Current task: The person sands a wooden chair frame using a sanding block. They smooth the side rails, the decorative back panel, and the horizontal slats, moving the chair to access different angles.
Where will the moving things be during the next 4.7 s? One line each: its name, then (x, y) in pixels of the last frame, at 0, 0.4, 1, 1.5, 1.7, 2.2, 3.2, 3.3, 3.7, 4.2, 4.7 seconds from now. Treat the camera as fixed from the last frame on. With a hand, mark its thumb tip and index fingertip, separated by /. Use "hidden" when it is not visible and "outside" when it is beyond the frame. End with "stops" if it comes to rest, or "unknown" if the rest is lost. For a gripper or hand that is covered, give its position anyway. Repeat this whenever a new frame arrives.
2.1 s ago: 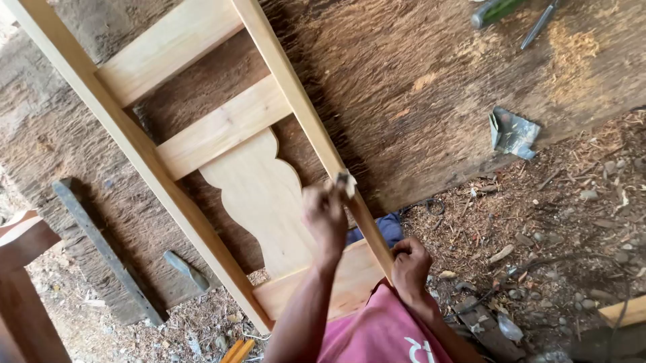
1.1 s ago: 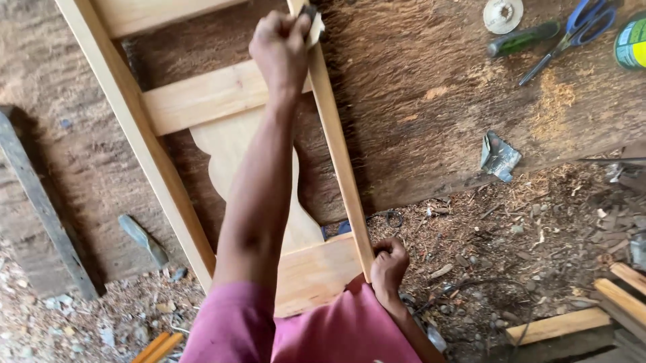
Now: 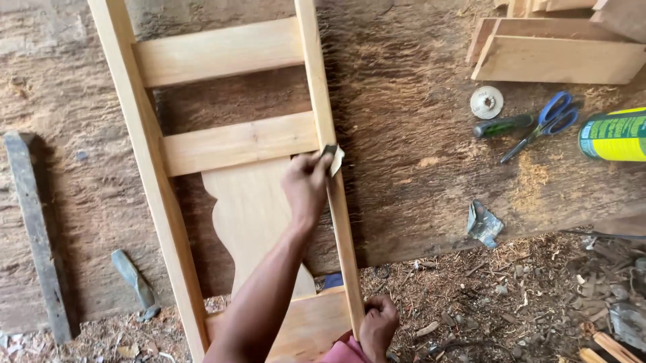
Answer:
wooden chair back frame: (240, 144) (238, 147) (238, 149) (223, 152) (230, 151) (221, 147) (241, 150) stops
small folded sandpaper piece: (333, 158) (317, 56) (314, 41) (319, 37) (323, 99) (309, 45) (348, 242) (355, 258) (346, 235) (335, 166) hidden
left hand: (328, 156)/(327, 159) (310, 48)/(308, 59) (310, 37)/(306, 57) (312, 30)/(302, 42) (324, 93)/(308, 117) (306, 41)/(303, 56) (343, 238)/(333, 251) (354, 253)/(346, 264) (339, 217)/(347, 221) (280, 111)/(231, 102) (274, 126)/(230, 92)
right hand: (373, 318)/(366, 306) (373, 321)/(365, 305) (375, 321)/(368, 308) (372, 322)/(364, 309) (373, 322)/(364, 309) (370, 322)/(363, 309) (392, 310)/(373, 286) (363, 287)/(352, 283) (381, 245)/(348, 243) (350, 207)/(329, 172) (323, 50)/(316, 2)

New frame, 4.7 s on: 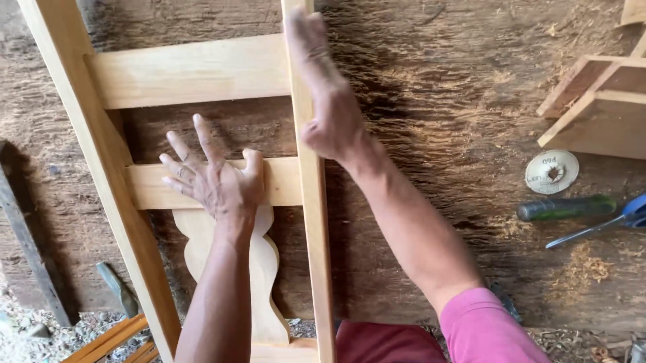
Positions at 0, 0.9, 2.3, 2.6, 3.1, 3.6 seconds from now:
wooden chair back frame: (217, 184) (208, 180) (241, 177) (237, 178) (235, 175) (212, 182)
left hand: (253, 160)/(195, 119) (271, 63)/(226, 28) (283, 80)/(236, 29) (287, 76)/(235, 29) (284, 68)/(228, 32) (248, 63)/(230, 28)
right hand: (297, 113)/(300, 22) (338, 133)/(345, 73) (343, 285)/(313, 219) (295, 78)/(299, 8) (339, 334)/(308, 273) (245, 54)/outside

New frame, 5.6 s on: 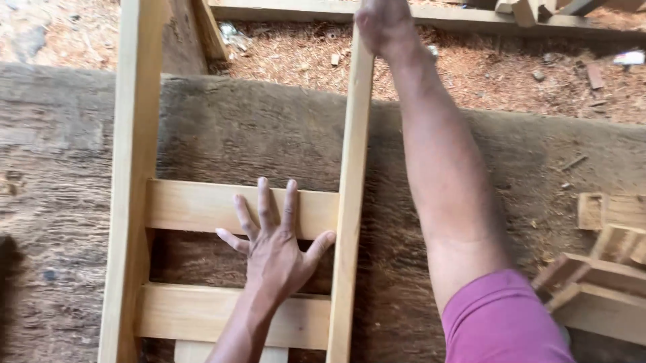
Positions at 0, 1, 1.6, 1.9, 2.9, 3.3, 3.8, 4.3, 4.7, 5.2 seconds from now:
wooden chair back frame: (232, 315) (229, 307) (225, 305) (222, 315) (213, 316) (204, 321) (204, 317) (220, 325) (213, 329) (212, 332)
left hand: (334, 236)/(293, 183) (334, 236)/(293, 183) (334, 235)/(292, 182) (332, 236)/(291, 184) (324, 245)/(285, 181) (323, 247)/(282, 182) (299, 259)/(279, 186) (249, 283)/(210, 253) (232, 306)/(199, 276) outside
right hand: (365, 6)/(359, 5) (356, 9)/(357, 9) (348, 60)/outside (357, 14)/outside unknown

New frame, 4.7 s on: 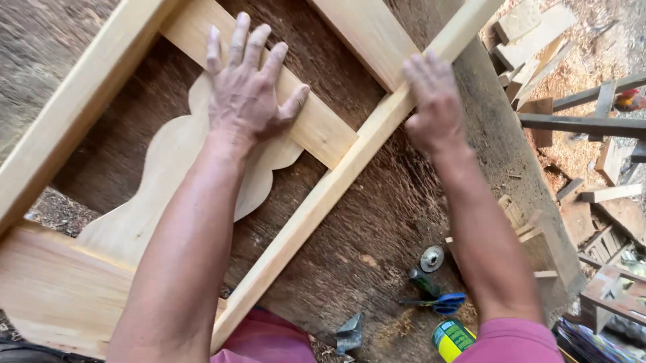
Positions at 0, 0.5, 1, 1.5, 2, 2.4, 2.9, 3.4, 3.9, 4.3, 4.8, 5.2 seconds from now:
wooden chair back frame: (262, 96) (273, 95) (247, 106) (207, 155) (143, 218) (158, 232) (96, 262) (135, 252) (139, 251) (145, 249) (134, 256) (143, 242)
small folded sandpaper piece: (258, 248) (213, 269) (146, 299) hidden hidden hidden hidden hidden outside hidden hidden hidden
left hand: (309, 87)/(284, 40) (180, 258)/(142, 223) (63, 293)/outside outside outside outside outside outside outside outside outside outside
right hand: (416, 105)/(400, 63) (302, 305)/(283, 246) outside/(161, 248) outside outside outside outside outside outside outside outside outside

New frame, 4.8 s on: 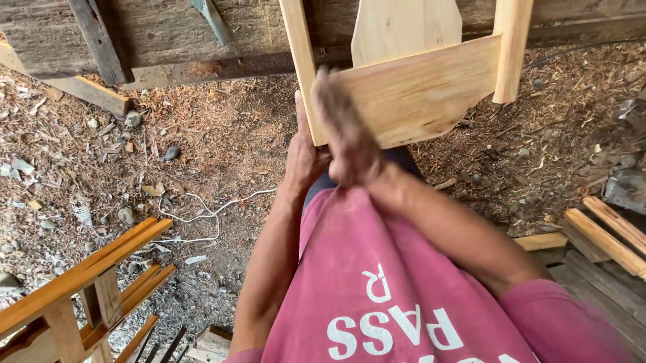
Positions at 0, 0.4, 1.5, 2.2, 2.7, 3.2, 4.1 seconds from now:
wooden chair back frame: (406, 38) (403, 19) outside outside outside outside outside
left hand: (329, 135)/(294, 96) (323, 132)/(307, 97) (329, 142)/(298, 99) (315, 116)/(304, 86) (314, 119)/(304, 84) (313, 114)/(296, 81) (302, 14)/outside
right hand: (331, 169)/(315, 94) (324, 170)/(298, 118) unknown

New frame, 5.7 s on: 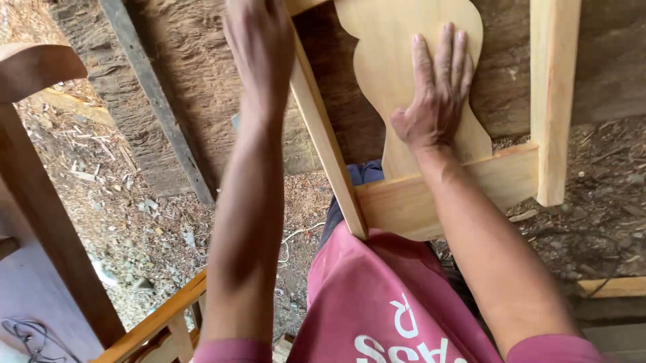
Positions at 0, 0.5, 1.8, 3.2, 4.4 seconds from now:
wooden chair back frame: (409, 40) (410, 41) outside outside outside
right hand: (401, 105)/(420, 34) (401, 103)/(421, 34) (408, 104)/(420, 35) (405, 99)/(419, 32) (409, 94)/(422, 30)

